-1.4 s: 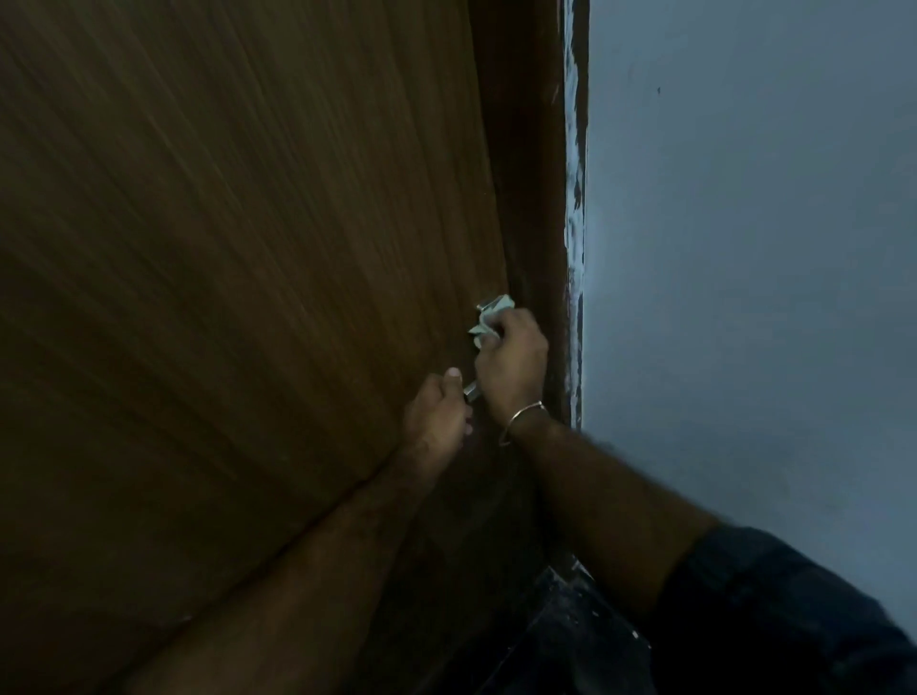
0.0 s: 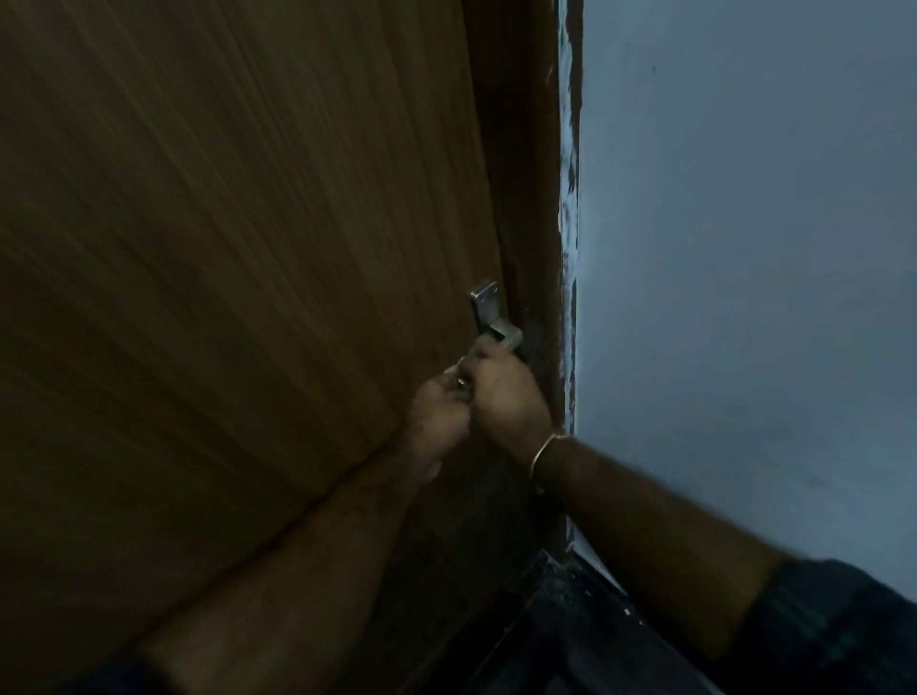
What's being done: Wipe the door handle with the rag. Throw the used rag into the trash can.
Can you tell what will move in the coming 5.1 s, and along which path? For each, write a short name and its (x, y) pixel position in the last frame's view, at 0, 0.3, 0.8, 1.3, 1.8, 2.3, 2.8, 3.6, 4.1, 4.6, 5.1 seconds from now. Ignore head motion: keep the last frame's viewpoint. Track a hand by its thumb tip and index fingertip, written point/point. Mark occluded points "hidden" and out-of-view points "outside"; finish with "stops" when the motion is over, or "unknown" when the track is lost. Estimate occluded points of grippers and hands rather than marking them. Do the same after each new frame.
small pale green rag: (457, 373) (493, 324) (525, 329) (482, 348) (456, 392) (441, 407) (425, 423) (473, 422) (640, 464) (628, 654) outside
left hand: (469, 401)/(476, 385) (452, 417)/(449, 381) (450, 415)/(450, 375) (432, 420)/(436, 379) (433, 397)/(436, 340) (371, 305)/(400, 266) (388, 357)/(428, 305) (476, 447)/(478, 427) (592, 456)/(600, 455) (626, 663)/(634, 622) outside
right hand: (462, 384)/(458, 373) (512, 338)/(499, 317) (553, 342)/(532, 329) (484, 355)/(492, 344) (457, 399)/(465, 384) (319, 386)/(311, 370) (411, 446)/(423, 413) (496, 433)/(485, 420) (673, 498)/(646, 440) (666, 665)/(675, 609) outside

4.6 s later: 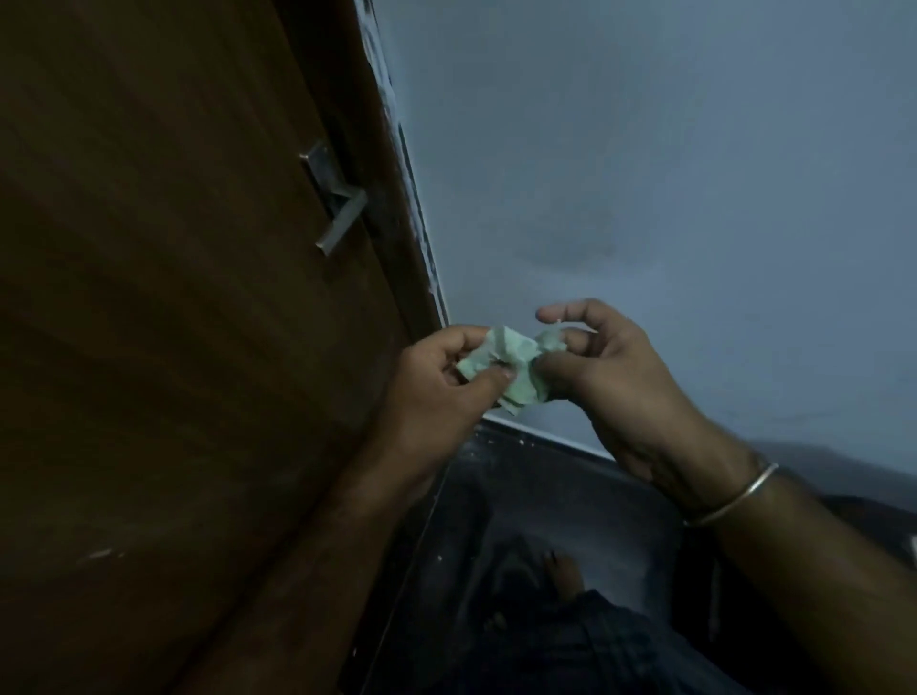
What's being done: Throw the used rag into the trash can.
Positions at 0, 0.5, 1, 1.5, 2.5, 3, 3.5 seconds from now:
small pale green rag: (510, 365) (544, 438) (669, 450) (912, 591) outside outside outside
left hand: (509, 369)/(508, 342) (522, 407)/(553, 425) (674, 466)/(667, 411) (899, 586)/(906, 562) outside outside outside
right hand: (535, 363)/(532, 320) (577, 420)/(573, 427) (676, 476)/(686, 474) outside outside outside outside

